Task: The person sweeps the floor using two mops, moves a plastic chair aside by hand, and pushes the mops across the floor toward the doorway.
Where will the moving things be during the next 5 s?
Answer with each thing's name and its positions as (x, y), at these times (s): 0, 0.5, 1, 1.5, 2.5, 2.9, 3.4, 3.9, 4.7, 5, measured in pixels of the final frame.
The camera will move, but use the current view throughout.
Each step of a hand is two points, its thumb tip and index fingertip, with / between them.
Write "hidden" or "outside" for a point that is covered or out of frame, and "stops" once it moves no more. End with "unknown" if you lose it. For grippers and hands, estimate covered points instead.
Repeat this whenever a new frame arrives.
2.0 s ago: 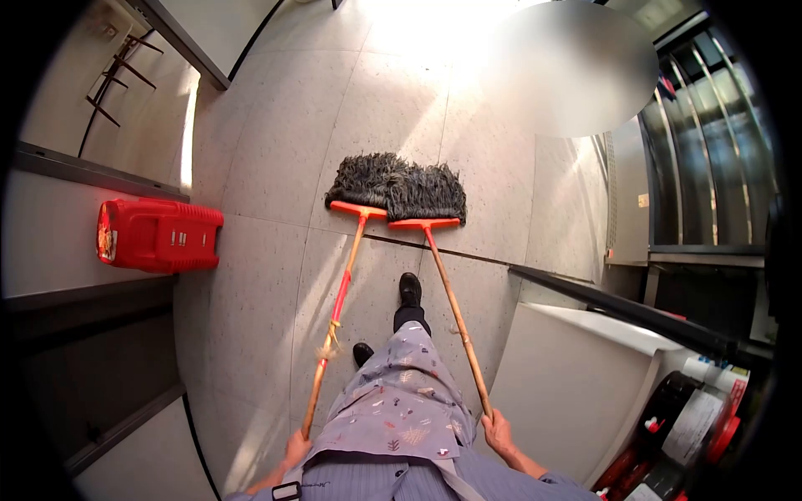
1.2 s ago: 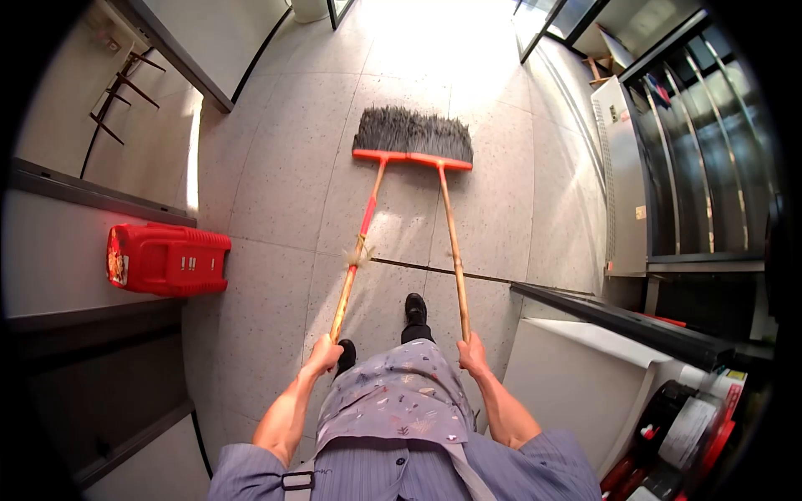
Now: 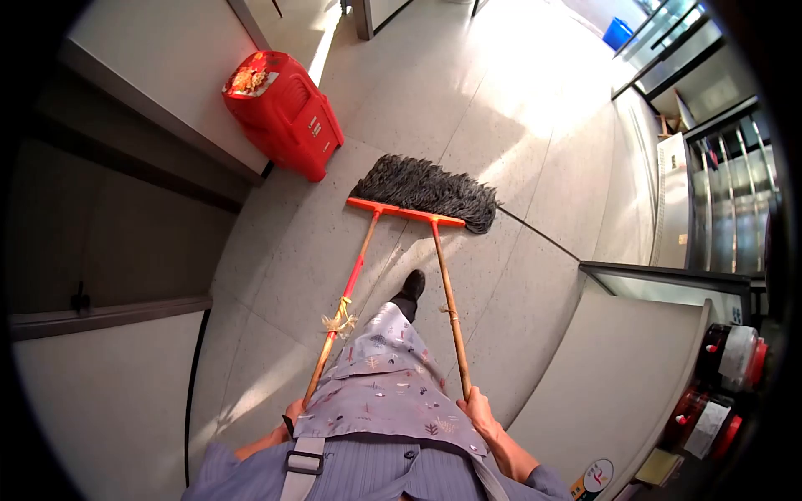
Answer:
string mop with red-banded wooden handle and tied ribbon: (376, 218) (364, 136) (362, 47) (379, 39) (402, 23) (350, 60) (356, 23) (360, 7) (311, 31) (289, 11)
string mop with plain wooden handle: (436, 230) (417, 143) (402, 58) (409, 30) (435, 24) (390, 38) (392, 10) (396, 1) outside outside
left hand: (312, 403)/(309, 402) (296, 296)/(294, 301) (321, 135)/(315, 139) (318, 128)/(312, 133) (360, 96)/(354, 104) (317, 167)/(310, 177) (321, 94)/(313, 99) (336, 71)/(329, 76) (359, 81)/(353, 89) (335, 37)/(331, 43)
right hand: (460, 400)/(471, 395) (442, 286)/(452, 286) (389, 131)/(390, 135) (393, 83)/(397, 84) (439, 76)/(444, 76) (433, 87)/(434, 89) (417, 50)/(421, 50) (434, 38)/(438, 40) (399, 18)/(404, 18) (362, 4)/(366, 4)

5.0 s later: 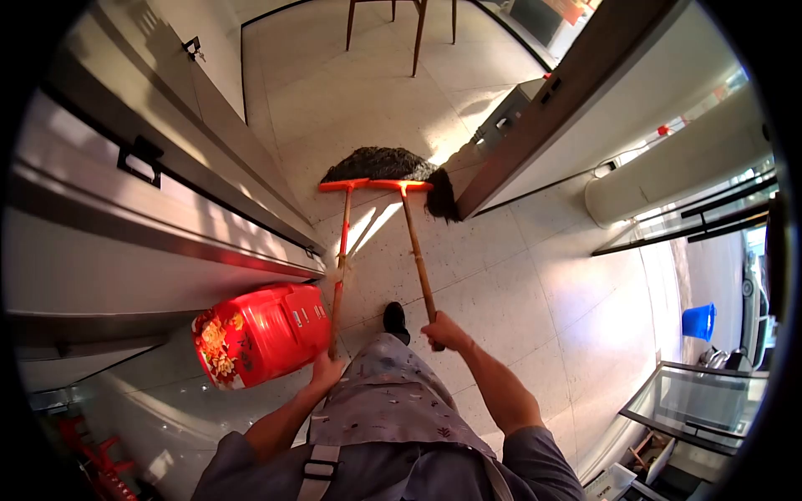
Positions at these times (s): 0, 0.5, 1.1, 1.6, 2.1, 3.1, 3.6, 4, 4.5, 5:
string mop with red-banded wooden handle and tied ribbon: (348, 197) (352, 135) (349, 60) (324, 26) (337, 53) (292, 61) (273, 22) (267, 5) outside outside
string mop with plain wooden handle: (405, 198) (406, 133) (389, 58) (357, 21) (376, 40) (327, 37) (302, 13) outside outside outside
left hand: (342, 361)/(335, 360) (347, 276)/(346, 278) (363, 132)/(358, 135) (322, 67)/(320, 70) (325, 132)/(320, 140) (315, 127)/(312, 133) (266, 53)/(264, 56) (250, 29)/(248, 33) (234, 12)/(232, 15) outside
right hand: (422, 330)/(429, 331) (466, 237)/(468, 226) (442, 103)/(442, 103) (398, 42)/(400, 44) (423, 94)/(428, 89) (400, 55)/(397, 50) (327, 31)/(329, 32) (309, 7)/(311, 8) outside outside

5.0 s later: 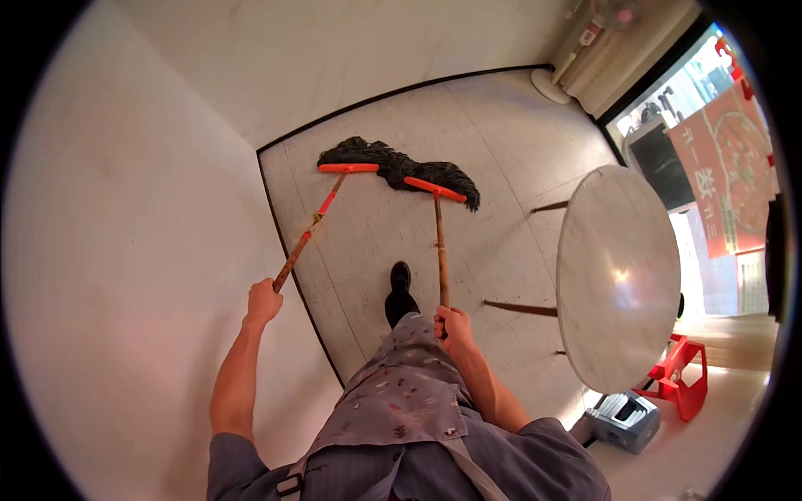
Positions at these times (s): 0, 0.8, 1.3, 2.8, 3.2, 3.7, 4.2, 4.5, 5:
string mop with red-banded wooden handle and tied ribbon: (341, 180) (368, 71) (371, 97) (533, 9) (581, 1) (642, 50) (665, 80) (645, 64) (654, 71)
string mop with plain wooden handle: (437, 202) (447, 93) (399, 100) (543, 29) (584, 20) (646, 71) (667, 117) (631, 85) (639, 76)
left hand: (275, 294)/(274, 293) (299, 160)/(294, 160) (219, 164)/(221, 159) outside outside outside (603, 14)/(601, 16) outside outside
right hand: (438, 309)/(441, 313) (432, 184)/(432, 189) (326, 193)/(323, 199) (469, 22)/(466, 22) outside (587, 30)/(586, 29) (604, 68)/(605, 81) outside/(553, 20) outside/(574, 19)

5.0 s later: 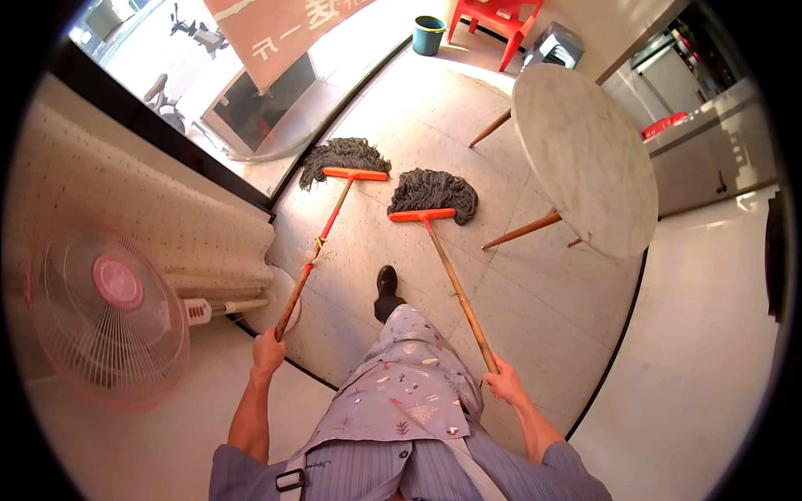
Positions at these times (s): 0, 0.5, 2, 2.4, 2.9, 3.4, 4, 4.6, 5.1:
string mop with red-banded wooden handle and tied ribbon: (348, 184) (380, 87) (476, 8) (508, 17) (521, 28) (560, 27) (596, 42) (586, 56) (612, 66)
string mop with plain wooden handle: (429, 227) (418, 112) (499, 26) (525, 35) (539, 37) (565, 41) (604, 62) (616, 77) (626, 78)
left hand: (280, 341)/(277, 335) (290, 186)/(287, 181) (394, 19)/(392, 21) (422, 15)/(421, 17) (418, 1)/(418, 1) outside (541, 1)/(537, 1) outside (563, 20)/(559, 19)
right hand: (487, 377)/(489, 354) (409, 219)/(412, 222) (466, 56)/(465, 56) (484, 56)/(483, 56) (490, 41)/(489, 43) (518, 33)/(518, 34) (568, 48)/(567, 49) (582, 62)/(582, 65) (605, 72)/(605, 76)

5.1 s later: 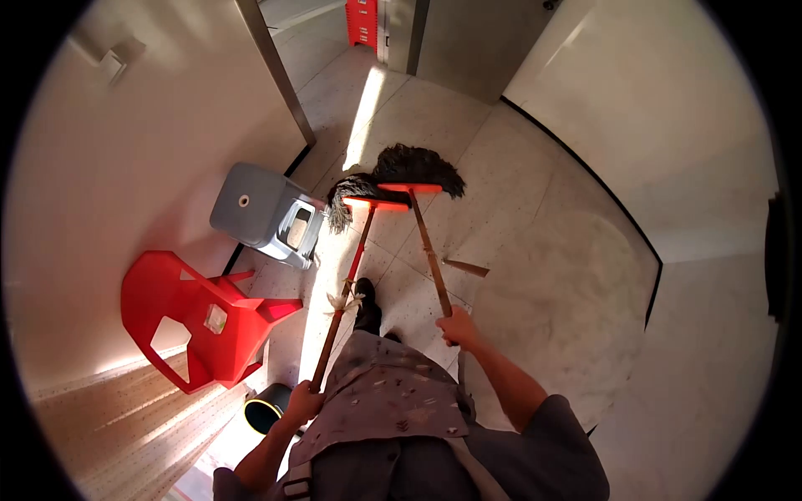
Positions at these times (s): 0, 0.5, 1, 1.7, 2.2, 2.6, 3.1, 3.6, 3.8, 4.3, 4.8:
string mop with red-banded wooden handle and tied ribbon: (371, 214) (348, 121) (349, 55) (317, 15) (297, 5) (270, 9) (238, 30) (231, 55) (224, 66) (167, 82) (181, 86)
string mop with plain wooden handle: (414, 200) (385, 110) (372, 45) (330, 17) (309, 12) (281, 17) (245, 32) (236, 48) (224, 59) (167, 78) (199, 66)
left hand: (324, 395)/(315, 391) (328, 263)/(327, 269) (377, 139)/(373, 144) (372, 37)/(372, 38) (344, 12)/(346, 13) (318, 7)/(318, 7) (288, 14)/(289, 15) (290, 35)/(300, 34) (286, 37)/(298, 35) (203, 69)/(207, 66) (235, 57)/(237, 56)
right hand: (438, 321)/(445, 318) (423, 196)/(429, 197) (406, 97)/(412, 98) (388, 32)/(392, 32) (369, 10)/(371, 12) (337, 5)/(339, 7) (297, 8)/(298, 10) (300, 6)/(296, 7) (285, 6)/(281, 7) (197, 53)/(199, 53) (251, 25)/(249, 26)

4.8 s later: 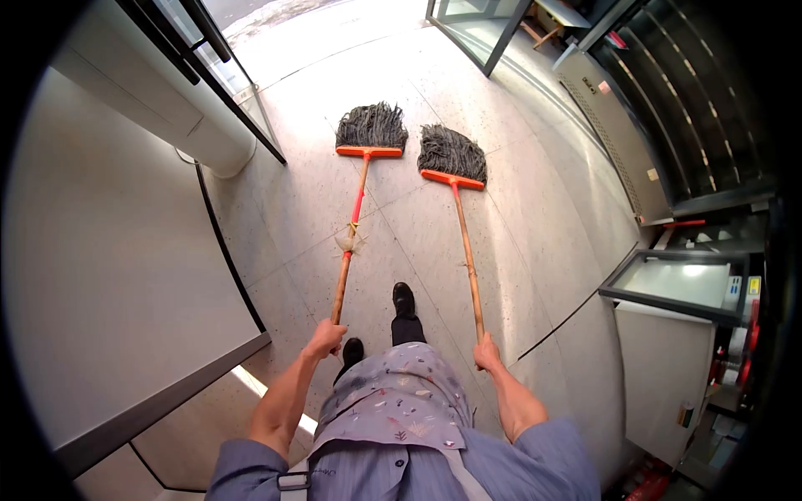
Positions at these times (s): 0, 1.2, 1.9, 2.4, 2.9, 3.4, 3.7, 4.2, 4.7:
string mop with red-banded wooden handle and tied ribbon: (366, 164) (292, 350) (268, 254) (260, 264) (261, 334) (201, 273) (177, 259) (219, 316) (273, 366)
string mop with plain wooden handle: (456, 193) (344, 377) (324, 284) (319, 288) (292, 347) (219, 273) (200, 252) (258, 302) (324, 369)
left hand: (344, 328)/(340, 333) (267, 498)/(264, 496) (239, 391)/(239, 392) (241, 412)/(241, 412) (272, 491)/(271, 492) (256, 418)/(259, 421) (231, 358)/(231, 367) (257, 465)/(257, 468) outside
right hand: (480, 341)/(485, 333) outside/(392, 497) (360, 425)/(366, 422) (349, 443)/(355, 436) (379, 483)/(385, 472) (306, 371)/(310, 362) (256, 333)/(262, 331) (351, 433)/(356, 422) outside

